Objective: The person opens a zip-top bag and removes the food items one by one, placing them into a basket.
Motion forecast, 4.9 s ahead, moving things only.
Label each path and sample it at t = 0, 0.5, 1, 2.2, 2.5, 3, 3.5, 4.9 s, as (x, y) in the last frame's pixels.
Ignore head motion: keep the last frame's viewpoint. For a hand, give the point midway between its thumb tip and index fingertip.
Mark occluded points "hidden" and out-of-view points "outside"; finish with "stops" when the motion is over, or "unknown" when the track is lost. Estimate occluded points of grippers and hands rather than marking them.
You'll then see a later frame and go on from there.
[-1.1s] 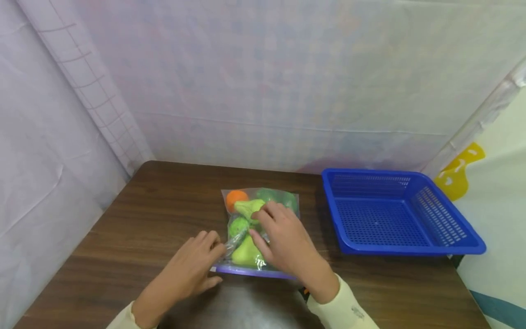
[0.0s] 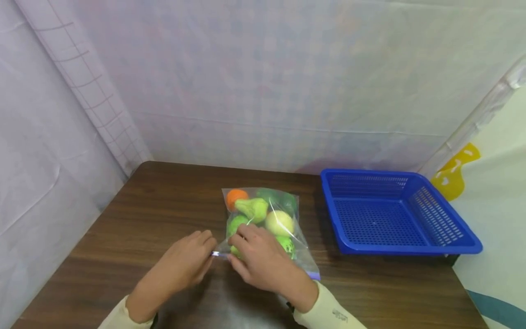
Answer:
clear zip-top bag with purple seal: (265, 228) (268, 222) (269, 220) (265, 214) (263, 212) (259, 209) (256, 206) (255, 203)
light green pear: hidden hidden hidden hidden (249, 228) (253, 219) (256, 212) (253, 207)
bumpy green custard apple: (284, 246) (287, 240) (294, 241) hidden hidden hidden hidden (282, 211)
left hand: (210, 252) (218, 238) (222, 232) (223, 227) (220, 224) (217, 220) (216, 217) (212, 213)
right hand: (227, 249) (226, 238) (232, 231) (244, 227) (249, 224) (260, 217) (269, 212) (286, 205)

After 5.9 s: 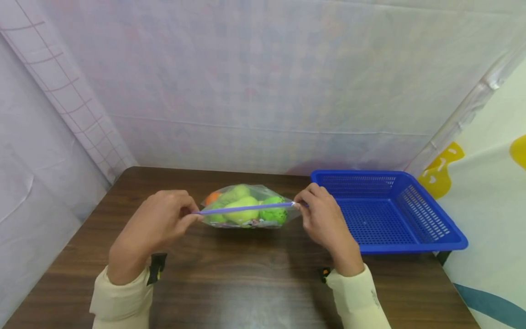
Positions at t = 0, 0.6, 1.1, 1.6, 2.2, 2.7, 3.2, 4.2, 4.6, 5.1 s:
clear zip-top bag with purple seal: (246, 207) (247, 206) (246, 206) (247, 208) (250, 216) (254, 217) stops
light green pear: (242, 211) (240, 210) (239, 209) (241, 214) (249, 227) (246, 226) (246, 226) (240, 233) (239, 235) (240, 238)
left hand: (198, 217) (195, 216) (196, 218) (203, 224) (235, 232) (230, 212) (232, 206) (236, 208) (236, 210) (237, 216)
right hand: (292, 204) (300, 201) (300, 201) (298, 203) (295, 207) (296, 207) (296, 211) (240, 237) stops

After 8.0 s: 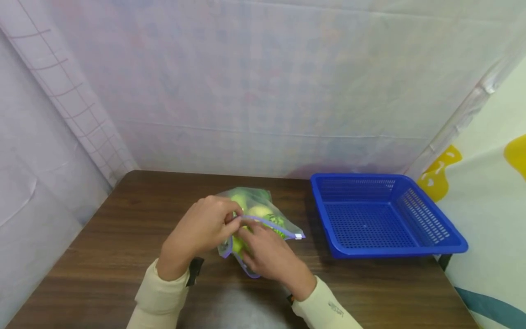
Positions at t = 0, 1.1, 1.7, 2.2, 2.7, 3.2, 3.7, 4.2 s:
right hand: (236, 242) (237, 244) (236, 240) (236, 241) (236, 242) (240, 242) (244, 242) (251, 240)

